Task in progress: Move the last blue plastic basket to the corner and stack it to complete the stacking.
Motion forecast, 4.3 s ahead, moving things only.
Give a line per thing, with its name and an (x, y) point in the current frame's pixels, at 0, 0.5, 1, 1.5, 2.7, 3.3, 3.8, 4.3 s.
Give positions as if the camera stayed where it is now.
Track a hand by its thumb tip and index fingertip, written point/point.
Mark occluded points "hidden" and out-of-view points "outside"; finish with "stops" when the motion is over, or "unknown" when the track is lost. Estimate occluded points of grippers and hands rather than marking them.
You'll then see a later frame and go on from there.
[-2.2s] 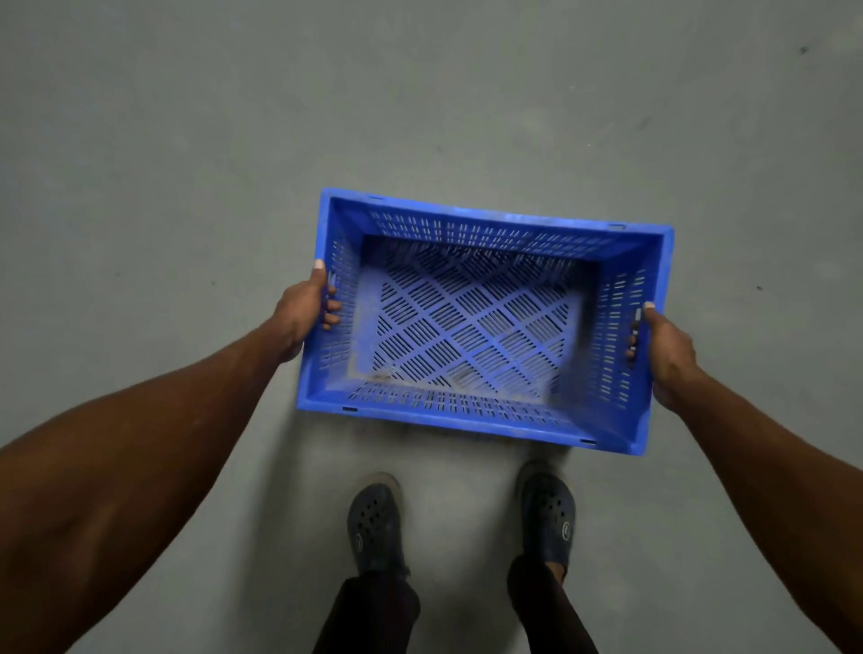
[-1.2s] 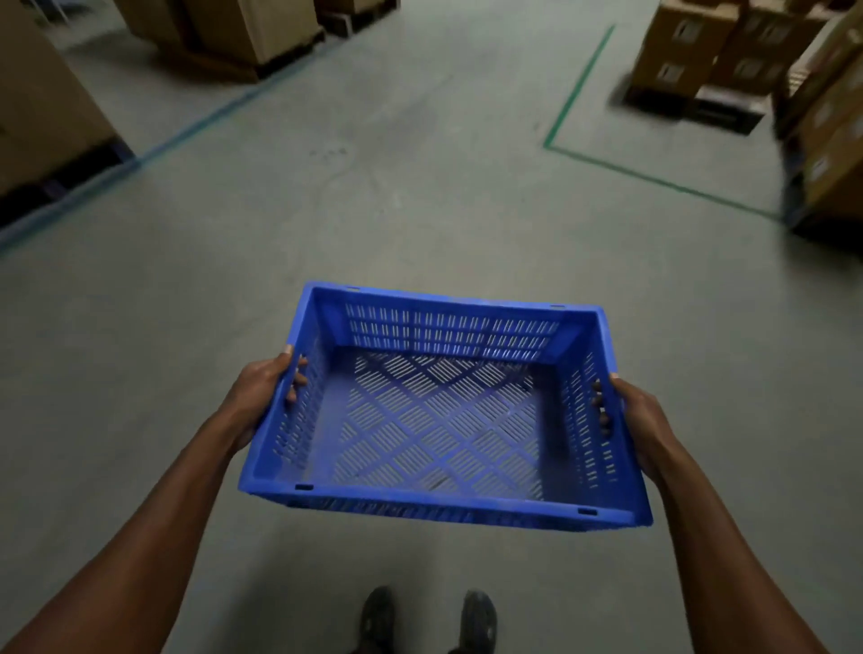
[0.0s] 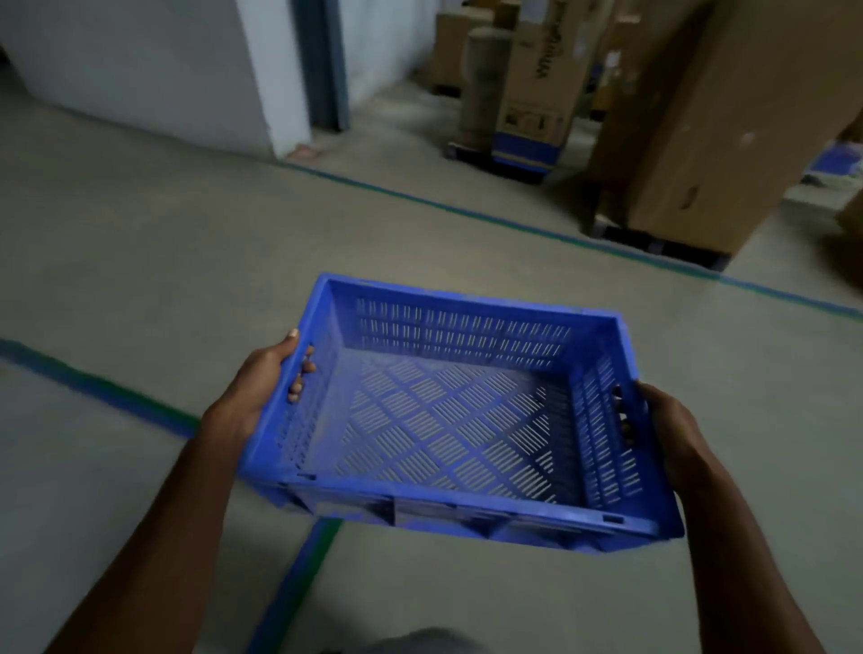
blue plastic basket: (461, 414) (75, 436) outside outside outside outside outside outside
left hand: (297, 332)/(315, 354) outside outside outside unknown
right hand: (637, 385)/(611, 396) (243, 307)/(233, 327) outside outside outside outside outside outside

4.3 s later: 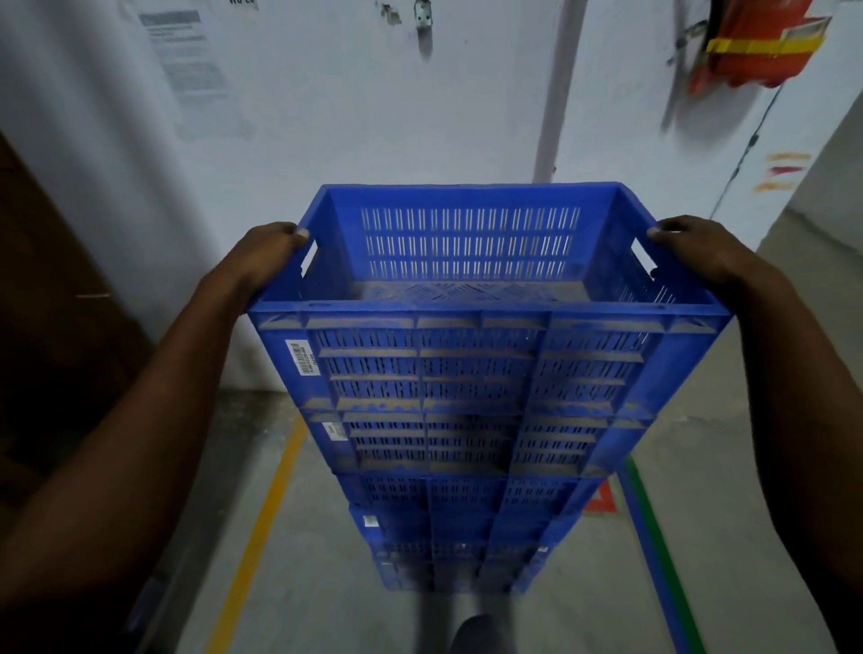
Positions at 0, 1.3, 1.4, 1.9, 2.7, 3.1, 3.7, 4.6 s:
left hand: (303, 231)/(310, 244) (299, 273)/(290, 255) (294, 274)/(293, 256) (281, 256)/(285, 253) (274, 242)/(278, 254) (288, 240)/(291, 251) (297, 245)/(298, 250) (296, 249)/(293, 257)
right hand: (651, 232)/(648, 238) (690, 289)/(671, 269) (692, 288)/(674, 265) (660, 277)/(653, 253) (667, 287)/(667, 252) (671, 278)/(668, 251) (669, 288)/(669, 252) (671, 290)/(670, 254)

